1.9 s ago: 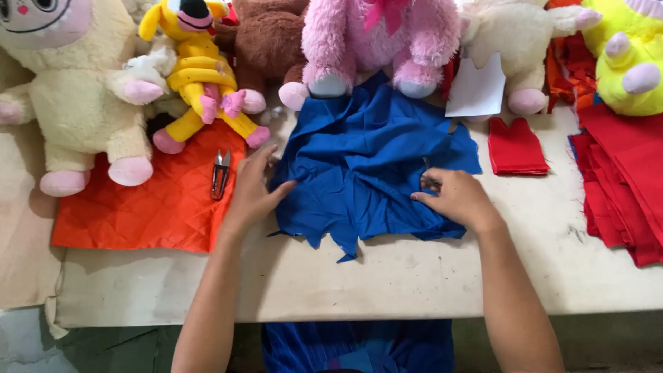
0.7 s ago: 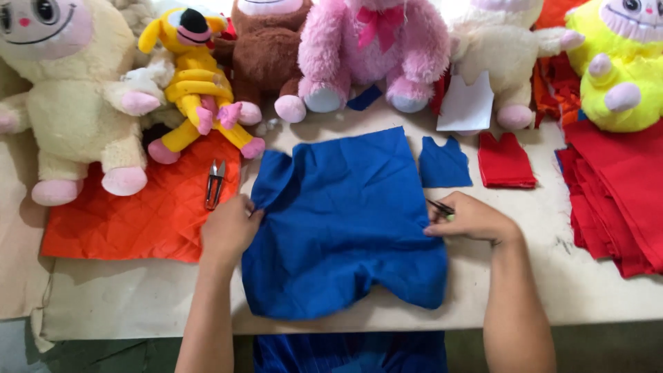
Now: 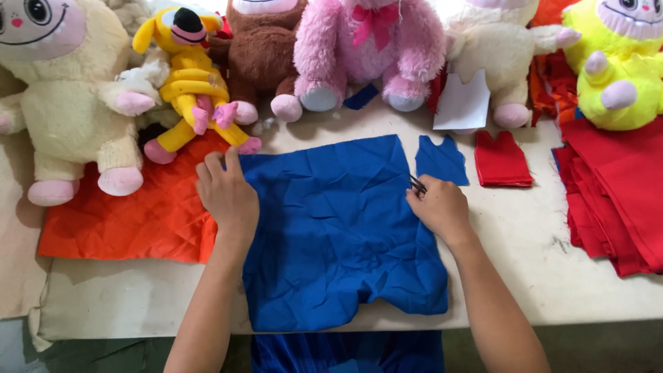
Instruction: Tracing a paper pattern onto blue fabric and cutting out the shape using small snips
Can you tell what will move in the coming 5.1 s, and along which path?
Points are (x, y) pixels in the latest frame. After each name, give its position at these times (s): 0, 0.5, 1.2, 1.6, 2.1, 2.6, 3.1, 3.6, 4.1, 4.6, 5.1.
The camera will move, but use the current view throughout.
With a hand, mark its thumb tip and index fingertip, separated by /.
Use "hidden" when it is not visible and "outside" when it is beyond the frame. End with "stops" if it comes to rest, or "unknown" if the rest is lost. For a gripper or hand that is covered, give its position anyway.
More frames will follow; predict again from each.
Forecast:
white paper pattern: (462, 104) (464, 104) (375, 184) (385, 173) stops
small thread snips: (418, 186) (418, 177) (417, 164) (426, 145) (450, 140) (452, 137) (445, 138) stops
pale yellow tailor's chalk: hidden hidden hidden (422, 154) (430, 135) (430, 134) (424, 137) (424, 138) stops
left hand: (227, 172)/(234, 154) (408, 224)/(401, 170) (368, 162)/(352, 138) (393, 174)/(382, 138) (392, 184)/(395, 160) (394, 189)/(398, 172) (397, 186)/(399, 169) (396, 186)/(399, 169) (417, 204)/(404, 179) (401, 188)/(399, 178) (397, 185)/(404, 168)
right hand: (407, 195)/(415, 198) (483, 119)/(501, 124) (407, 170)/(409, 175) (412, 145)/(417, 134) (430, 134)/(432, 131) (429, 129)/(435, 128) (425, 131)/(428, 131) (425, 132)/(429, 131) (424, 135)/(428, 134) (425, 134)/(428, 133) (420, 137)/(425, 135)

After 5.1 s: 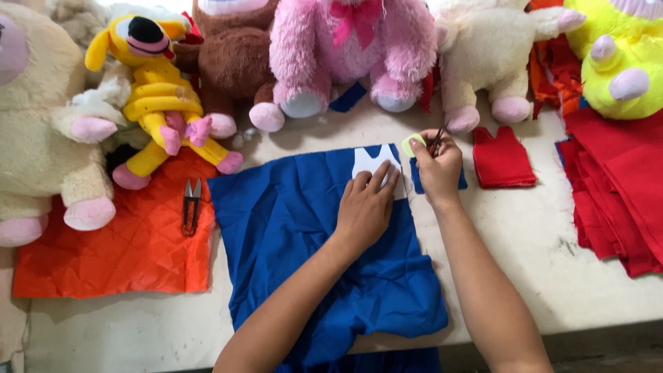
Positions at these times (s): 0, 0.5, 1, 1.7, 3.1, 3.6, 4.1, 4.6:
small thread snips: (436, 143) (435, 143) (435, 144) (435, 145) (418, 151) (411, 152) (405, 145) (400, 137)
pale yellow tailor's chalk: (413, 145) (414, 145) (413, 145) (414, 146) (407, 148) (401, 153) (396, 152) (392, 146)
right hand: (412, 140)/(417, 138) (413, 141)/(418, 138) (413, 142)/(418, 140) (412, 143)/(417, 140) (403, 146)/(405, 140) (402, 154)/(398, 148) (400, 146)/(399, 151) (392, 138)/(401, 147)

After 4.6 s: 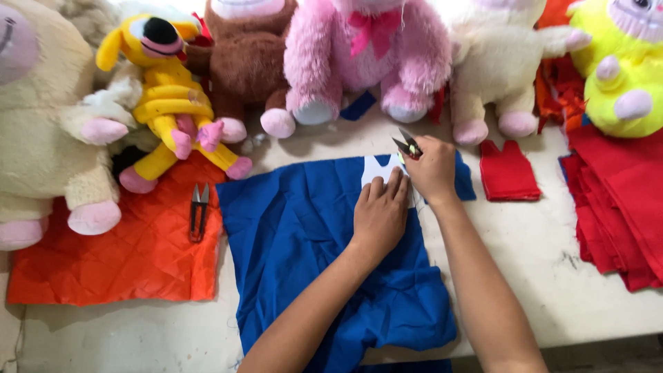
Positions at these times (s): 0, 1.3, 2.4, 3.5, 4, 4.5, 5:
small thread snips: (410, 148) (385, 144) (385, 152) (383, 166) (386, 164) (419, 133) (439, 156)
pale yellow tailor's chalk: (402, 156) (378, 156) (384, 161) (385, 168) (396, 150) (408, 131) (427, 140)
right hand: (402, 149)/(411, 158) (380, 148)/(383, 151) (389, 160)/(389, 155) (397, 162)/(387, 161) (394, 149)/(387, 155) (423, 134)/(411, 126) (432, 143)/(429, 138)

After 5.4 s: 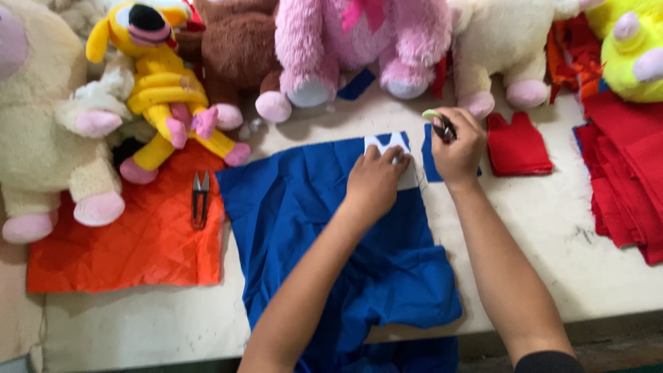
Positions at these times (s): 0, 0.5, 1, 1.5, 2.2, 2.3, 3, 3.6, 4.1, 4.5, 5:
small thread snips: (445, 128) (437, 158) (385, 202) (402, 201) (433, 189) (419, 197) (392, 202) (420, 188) (466, 161) (427, 119) (376, 122)
pale yellow tailor's chalk: (430, 114) (406, 152) (370, 194) (391, 191) (415, 186) (402, 190) (374, 192) (386, 180) (441, 146) (400, 120) (371, 132)
right hand: (435, 115)/(434, 112) (411, 153)/(416, 147) (384, 195)/(381, 197) (400, 191)/(399, 193) (427, 186)/(423, 186) (418, 191)/(411, 191) (393, 194)/(386, 196) (392, 180)/(395, 182) (442, 144)/(453, 143) (402, 118)/(406, 107) (383, 132)/(373, 118)

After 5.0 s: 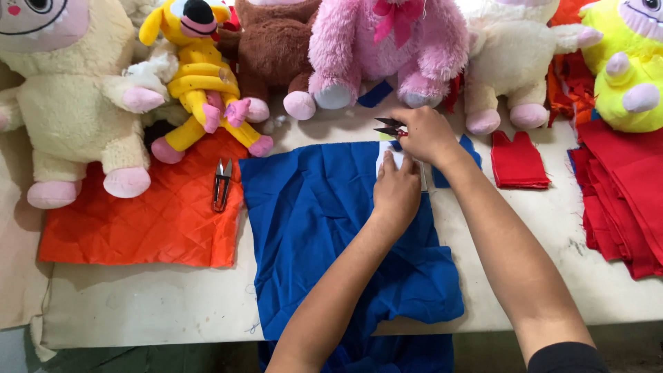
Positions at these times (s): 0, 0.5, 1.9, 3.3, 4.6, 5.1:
small thread snips: (393, 127) (384, 144) (381, 136) (369, 165) (375, 134) (366, 159)
pale yellow tailor's chalk: (386, 136) (378, 156) (374, 146) hidden hidden hidden
right hand: (398, 137)/(389, 123) (397, 150)/(370, 139) (387, 136)/(372, 132) (384, 148)/(373, 157) (389, 132)/(376, 131) (386, 154)/(371, 155)

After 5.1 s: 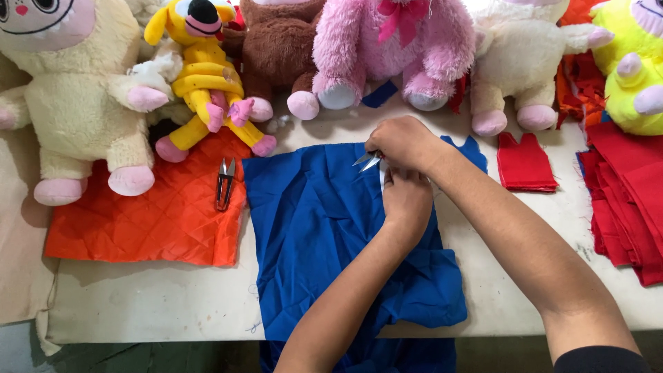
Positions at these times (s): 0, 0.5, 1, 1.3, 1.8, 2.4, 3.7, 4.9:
white paper pattern: (404, 169) (404, 169) (404, 169) (404, 169) (404, 169) (357, 145) (360, 144) (383, 98)
small thread snips: (370, 160) (370, 171) (368, 189) (367, 197) (364, 202) (450, 139) (386, 180) (394, 97)
pale yellow tailor's chalk: hidden hidden hidden hidden hidden (435, 124) (373, 178) (385, 105)
left hand: (414, 192)/(417, 172) (412, 189)/(414, 172) (414, 190)/(418, 170) (415, 192)/(419, 170) (417, 195)/(422, 170) (360, 157)/(359, 136) (355, 152)/(342, 128) (365, 148)/(361, 132)
right hand: (390, 154)/(374, 155) (387, 158)/(381, 165) (380, 172)/(384, 184) (381, 184)/(380, 193) (383, 195)/(373, 204) (436, 125)/(436, 120) (371, 177)/(377, 174) (390, 104)/(398, 91)

